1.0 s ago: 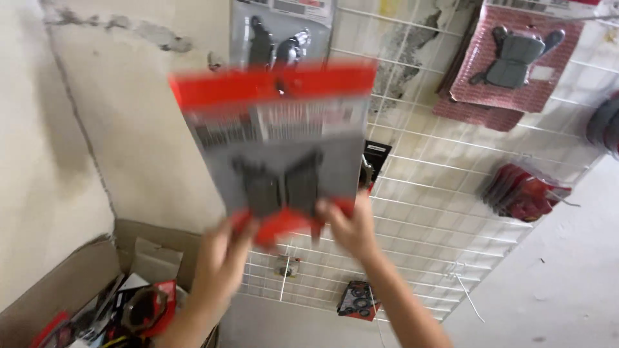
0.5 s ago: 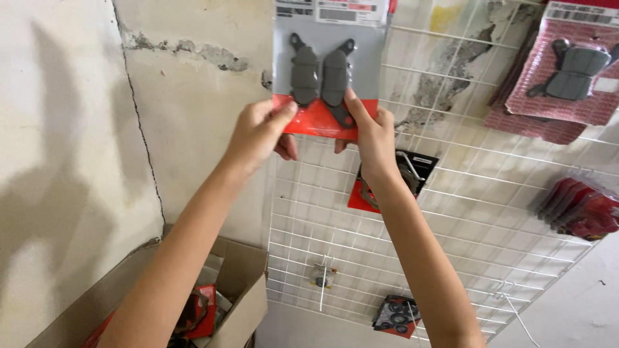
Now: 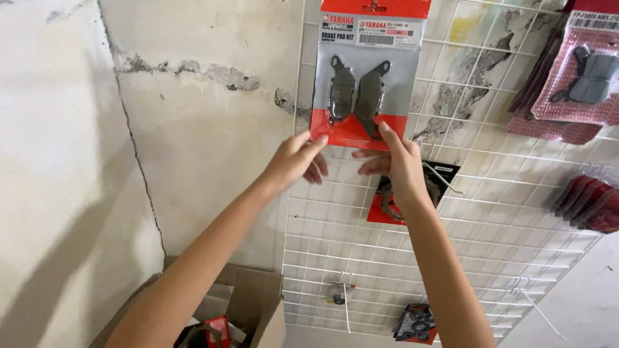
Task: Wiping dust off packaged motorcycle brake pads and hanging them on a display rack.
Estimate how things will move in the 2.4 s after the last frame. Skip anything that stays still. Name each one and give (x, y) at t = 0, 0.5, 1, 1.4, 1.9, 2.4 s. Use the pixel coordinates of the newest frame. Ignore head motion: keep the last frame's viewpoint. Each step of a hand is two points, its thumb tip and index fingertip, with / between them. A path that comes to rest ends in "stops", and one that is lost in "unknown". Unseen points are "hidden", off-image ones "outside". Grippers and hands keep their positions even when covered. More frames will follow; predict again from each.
red and grey Yamaha brake pad pack: (366, 72) (584, 75) hidden hidden hidden hidden
red and black brake shoe pack: (208, 335) (208, 335) (208, 335) (351, 222) (374, 213) (374, 213)
yellow pack with black part: hidden (317, 229) (317, 229) (317, 229) (335, 224) (342, 233)
left hand: (324, 138)/(323, 150) outside (254, 228)/(258, 214) (261, 247)/(270, 243) (274, 245)/(282, 245) (273, 247)/(282, 246)
right hand: (386, 125)/(369, 134) (329, 316)/(308, 293) (319, 202)/(323, 201) (333, 207)/(339, 209) (334, 226)/(335, 205) (322, 218)/(321, 212)

